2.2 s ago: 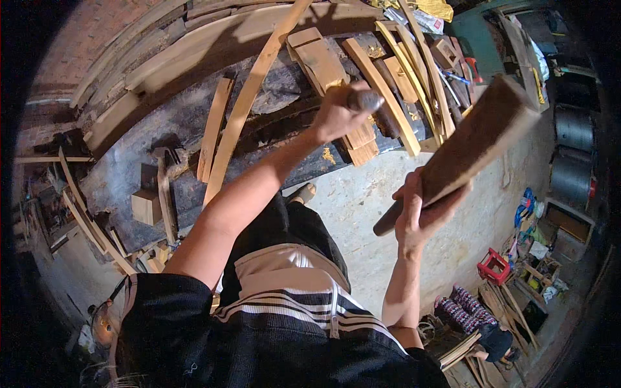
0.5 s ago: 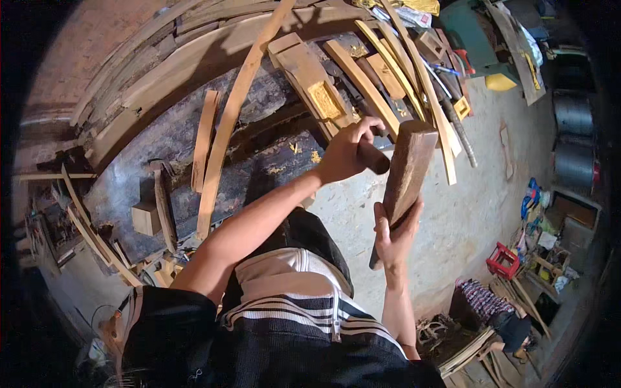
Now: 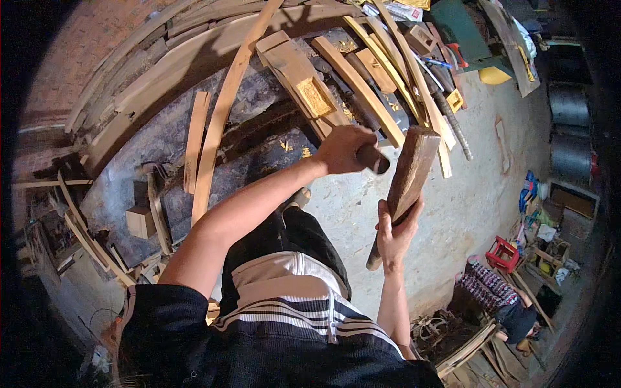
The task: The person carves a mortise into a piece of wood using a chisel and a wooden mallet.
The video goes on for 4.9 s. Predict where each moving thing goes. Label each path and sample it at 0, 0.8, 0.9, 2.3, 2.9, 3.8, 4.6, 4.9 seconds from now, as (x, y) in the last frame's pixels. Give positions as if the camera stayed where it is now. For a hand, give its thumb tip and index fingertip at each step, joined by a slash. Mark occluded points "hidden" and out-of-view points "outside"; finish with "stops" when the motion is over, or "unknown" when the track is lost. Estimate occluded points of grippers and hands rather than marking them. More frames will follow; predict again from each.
chisel with dark wooden handle: (357, 149) (369, 137) (365, 134) (365, 138) (351, 143) (337, 133) (343, 145) (353, 134)
wooden club mallet: (406, 191) (444, 197) (405, 179) (409, 180) (398, 184) (383, 164) (403, 191) (412, 186)
left hand: (370, 160)/(369, 149) (380, 145)/(380, 138) (379, 145)/(381, 136) (387, 149)/(383, 143) (366, 154)/(364, 144) (370, 135)/(355, 135) (369, 147)/(353, 145) (374, 140)/(364, 134)
right hand: (383, 205)/(413, 186) (408, 206)/(440, 188) (396, 202)/(421, 183) (391, 199)/(415, 186) (368, 206)/(394, 186) (369, 201)/(401, 175) (375, 217)/(403, 194) (384, 209)/(417, 185)

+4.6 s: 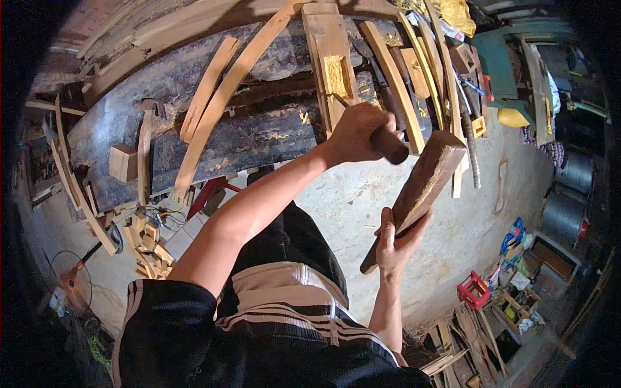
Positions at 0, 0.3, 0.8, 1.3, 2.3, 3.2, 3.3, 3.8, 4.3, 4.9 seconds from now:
chisel with dark wooden handle: (373, 131) (386, 122) (387, 123) (385, 129) (385, 110) (383, 138) (383, 136) (353, 60) (386, 130) (388, 125)
wooden club mallet: (420, 196) (434, 193) (461, 166) (462, 190) (430, 190) (424, 187) (427, 192) (427, 191) (447, 200) (456, 200)
left hand: (399, 140)/(384, 133) (405, 135)/(398, 126) (406, 139)/(404, 128) (403, 150)/(405, 139) (408, 119)/(406, 112) (402, 158)/(403, 151) (402, 150)/(401, 142) (385, 62)/(378, 57) (406, 148)/(406, 136) (404, 142)/(405, 130)
right hand: (385, 216)/(418, 200) (400, 209)/(437, 193) (426, 190)/(471, 174) (414, 196)/(455, 183) (405, 203)/(439, 190) (407, 202)/(436, 187) (404, 200)/(430, 184) (401, 202)/(432, 187) (422, 207)/(451, 194) (432, 210)/(455, 199)

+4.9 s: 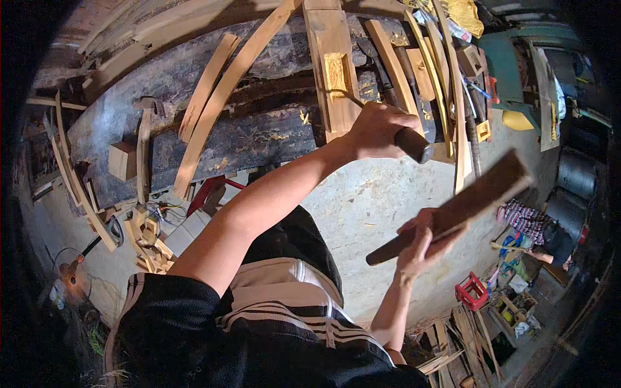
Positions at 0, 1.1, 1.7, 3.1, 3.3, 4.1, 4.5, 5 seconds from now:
chisel with dark wooden handle: (390, 129) (387, 121) (387, 124) (389, 126) (388, 126) (369, 84) (366, 96) (376, 134)
wooden club mallet: (456, 211) (425, 196) (424, 169) (431, 204) (439, 198) (432, 181) (424, 196) (423, 189)
left hand: (406, 148)/(407, 135) (406, 136)/(404, 122) (409, 143)/(407, 131) (406, 142)/(406, 125) (406, 140)/(402, 127) (400, 95)/(395, 84) (399, 105)/(394, 88) (401, 144)/(392, 135)
right hand: (430, 220)/(455, 210) (403, 201)/(432, 189) (400, 199)/(437, 183) (405, 209)/(431, 199) (413, 211)/(444, 196) (396, 200)/(431, 181) (395, 208)/(428, 194) (394, 206)/(430, 192)

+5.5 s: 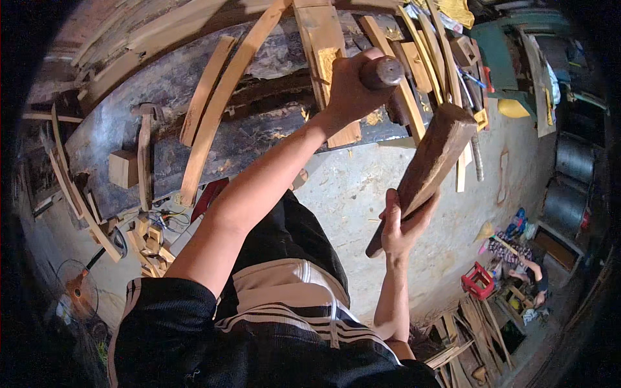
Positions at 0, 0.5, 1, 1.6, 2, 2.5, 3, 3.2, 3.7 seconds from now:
chisel with dark wooden handle: (367, 76) (379, 111) (379, 116) (379, 86) (395, 110) (389, 128) (395, 106) (393, 105) (392, 92)
wooden club mallet: (425, 175) (472, 209) (419, 165) (429, 184) (437, 165) (434, 177) (435, 177) (438, 173) (495, 174)
left hand: (401, 87)/(393, 72) (405, 118)/(397, 110) (401, 126)/(395, 114) (411, 92)/(402, 80) (417, 119)/(406, 111) (409, 141)/(409, 133) (417, 123)/(413, 104) (417, 119)/(412, 101) (428, 90)/(410, 88)
right hand: (392, 194)/(429, 177) (415, 206)/(452, 189) (388, 187)/(421, 165) (402, 197)/(438, 179) (412, 181)/(442, 164) (407, 186)/(432, 174) (407, 187)/(437, 172) (410, 182)/(441, 169) (453, 175)/(485, 161)

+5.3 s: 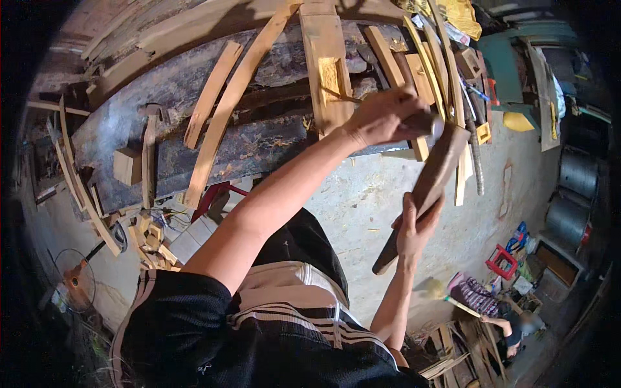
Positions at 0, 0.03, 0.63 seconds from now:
chisel with dark wooden handle: (398, 115) (396, 120) (393, 128)
wooden club mallet: (428, 192) (431, 193) (437, 203)
left hand: (421, 120)/(415, 102) (422, 130)/(419, 112) (413, 142)/(412, 133)
right hand: (405, 195)/(431, 181) (412, 194)/(436, 182) (410, 208)/(437, 192)

